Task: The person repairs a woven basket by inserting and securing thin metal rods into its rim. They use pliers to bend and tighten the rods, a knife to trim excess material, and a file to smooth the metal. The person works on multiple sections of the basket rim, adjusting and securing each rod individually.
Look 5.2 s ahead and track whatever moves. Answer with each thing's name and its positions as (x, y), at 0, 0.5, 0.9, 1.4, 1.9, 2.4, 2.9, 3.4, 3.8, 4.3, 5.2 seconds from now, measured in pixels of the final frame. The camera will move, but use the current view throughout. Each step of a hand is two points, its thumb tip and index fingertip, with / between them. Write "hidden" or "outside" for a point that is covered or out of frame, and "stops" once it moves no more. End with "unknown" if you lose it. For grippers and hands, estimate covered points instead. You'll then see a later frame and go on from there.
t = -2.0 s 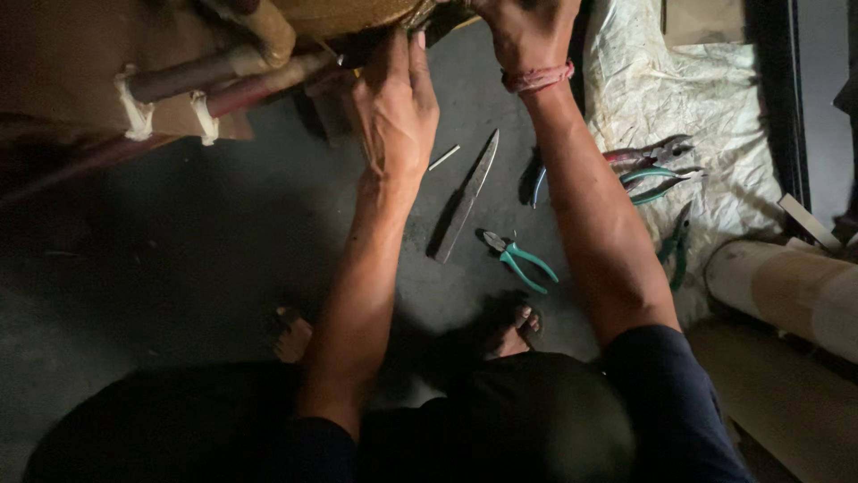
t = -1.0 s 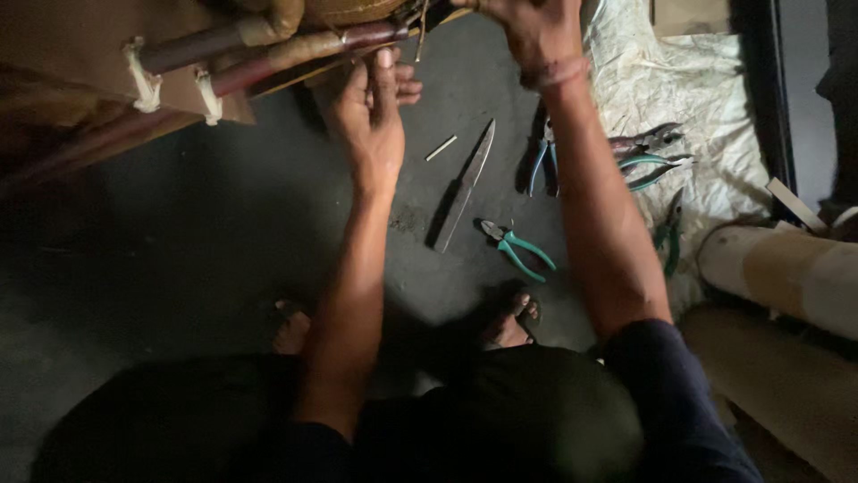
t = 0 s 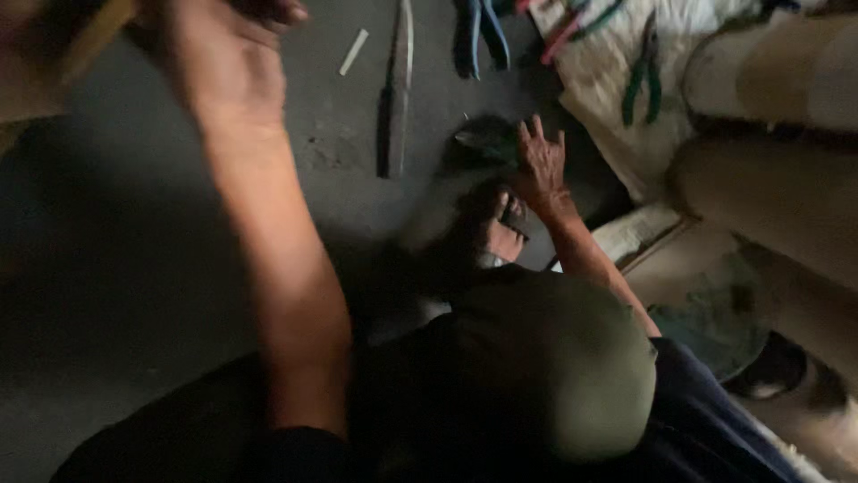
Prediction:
flat steel knife: (399, 81) (413, 120) (377, 28) outside outside outside outside (269, 13) outside outside (365, 15)
right hand: (505, 169)/(522, 120) (412, 131)/(440, 103) (434, 25)/(428, 20) outside outside outside outside outside outside outside outside

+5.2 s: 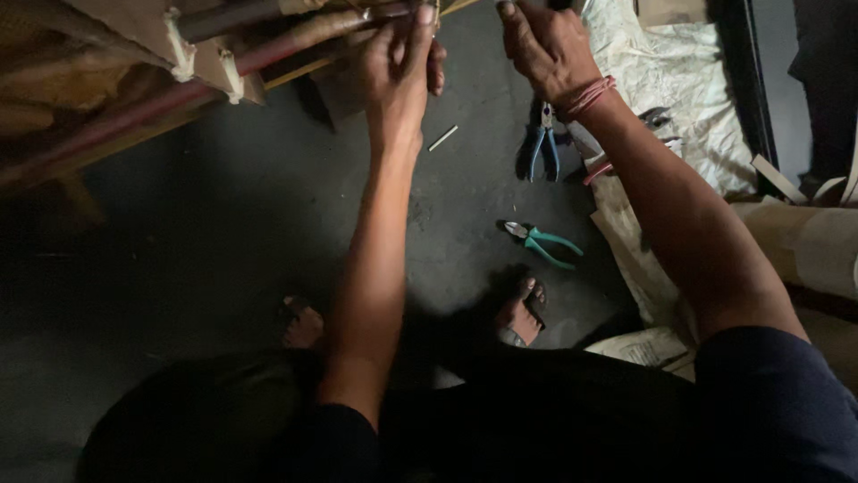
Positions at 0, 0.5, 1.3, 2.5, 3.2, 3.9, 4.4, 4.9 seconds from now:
flat steel knife: (547, 74) (537, 86) (528, 91) (541, 62) (533, 66) (530, 71) (527, 76) (525, 61)
thin wire lead with white sleeve: (436, 16) (439, 22) (434, 25) (436, 6) (443, 4) (454, 3) (438, 9) (437, 24)
left hand: (426, 17)/(437, 38) (424, 22)/(445, 25) (415, 22)/(440, 27) (425, 26)/(454, 46) (441, 22)/(441, 28) (452, 31)/(460, 39) (423, 34)/(442, 54) (423, 24)/(437, 24)
right hand: (513, 15)/(508, 36) (514, 25)/(511, 71) (502, 33)/(503, 77) (506, 9)/(505, 26) (503, 25)/(506, 52) (505, 28)/(506, 61) (494, 29)/(497, 61) (473, 46)/(492, 31)

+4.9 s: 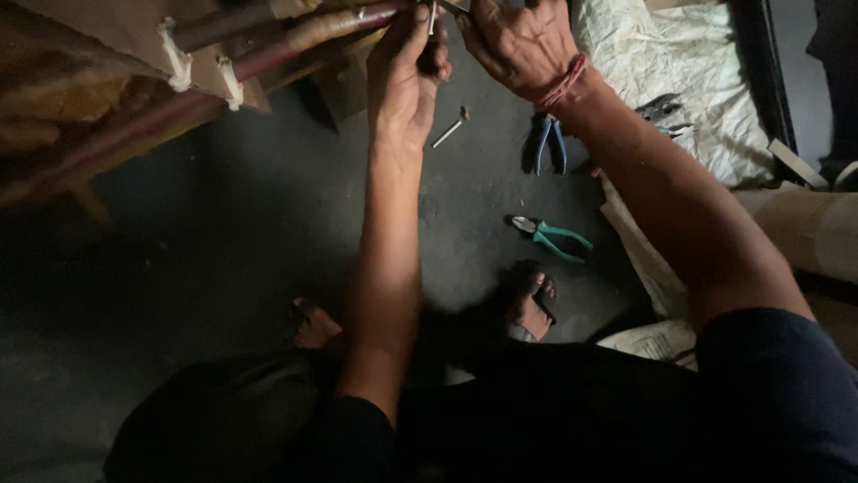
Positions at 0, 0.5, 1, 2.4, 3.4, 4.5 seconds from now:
flat steel knife: (520, 51) (539, 68) (517, 44) (495, 162) stops
thin wire lead with white sleeve: (432, 19) (425, 20) (427, 15) hidden (398, 18) hidden
left hand: (417, 19)/(431, 18) (426, 26)/(437, 17) (411, 43)/(431, 26) (440, 8)/outside outside (403, 15)/(410, 15)
right hand: (469, 39)/(488, 22) (505, 23)/(505, 43) (468, 30)/(482, 10) unknown

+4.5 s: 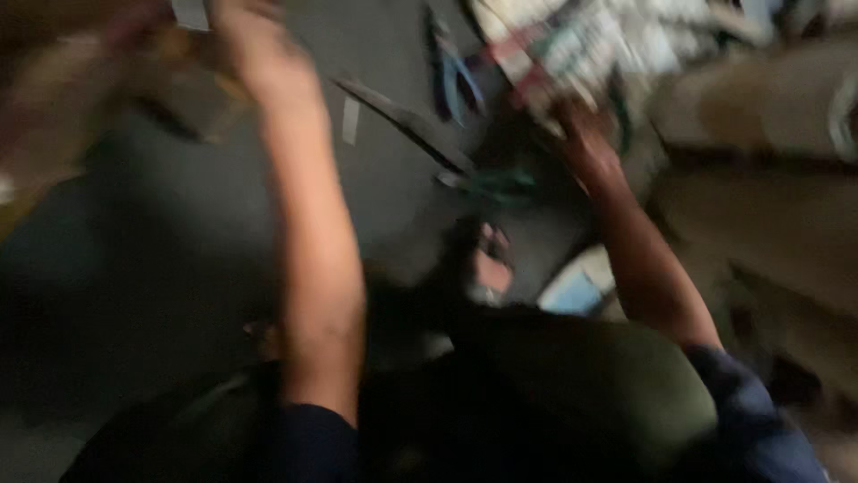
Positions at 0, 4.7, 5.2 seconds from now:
right hand: (542, 132)/(556, 116) (419, 140)/(435, 96) unknown

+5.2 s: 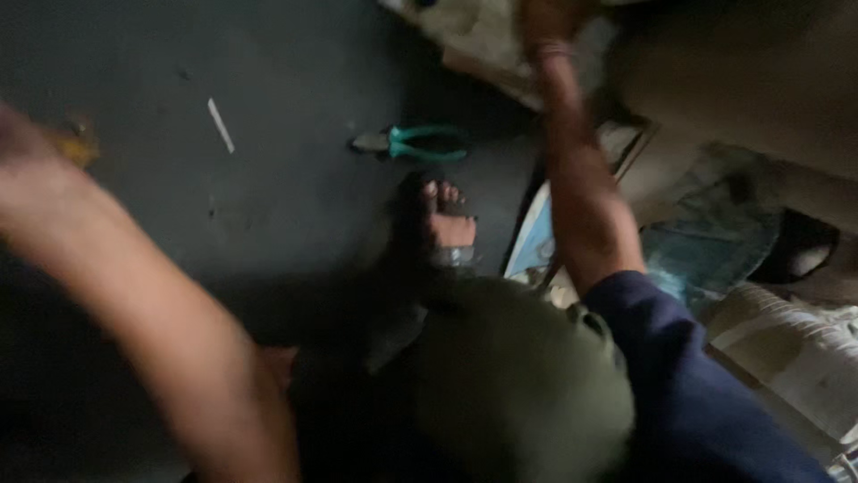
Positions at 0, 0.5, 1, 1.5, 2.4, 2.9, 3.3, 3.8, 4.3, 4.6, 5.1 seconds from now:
teal-handled side cutters: (406, 142) (406, 142) (406, 142) (382, 155) (26, 195) (66, 130) outside outside outside outside outside

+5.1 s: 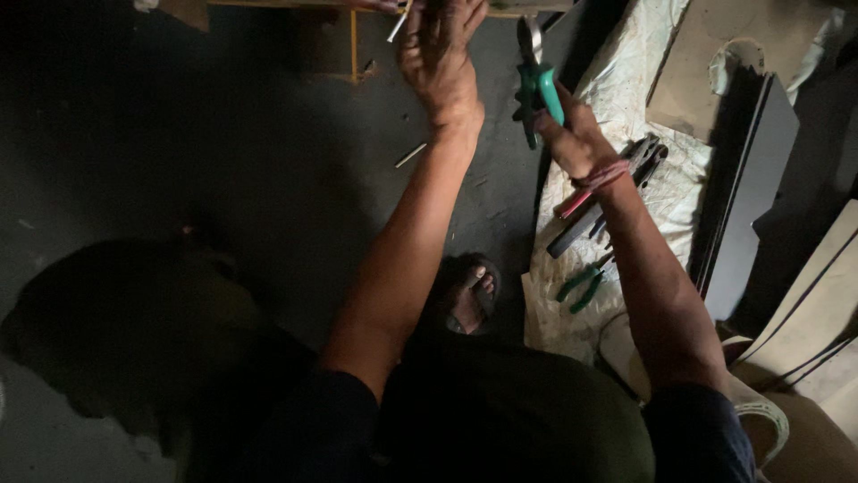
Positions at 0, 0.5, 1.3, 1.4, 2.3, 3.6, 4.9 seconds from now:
teal-handled side cutters: (538, 83) (523, 47) (522, 43) (524, 42) (516, 52) (521, 180) (521, 180)
left hand: (449, 14)/outside (448, 3)/(450, 13) (449, 6)/(453, 13) (452, 5)/(451, 11) (443, 19)/(445, 10) (405, 27)/(414, 16) (402, 4)/outside
right hand: (536, 121)/(527, 89) (530, 81)/(524, 66) (534, 81)/(527, 60) (534, 74)/(523, 60) (502, 96)/(517, 86) (556, 21)/(535, 20) (576, 26)/(573, 12)

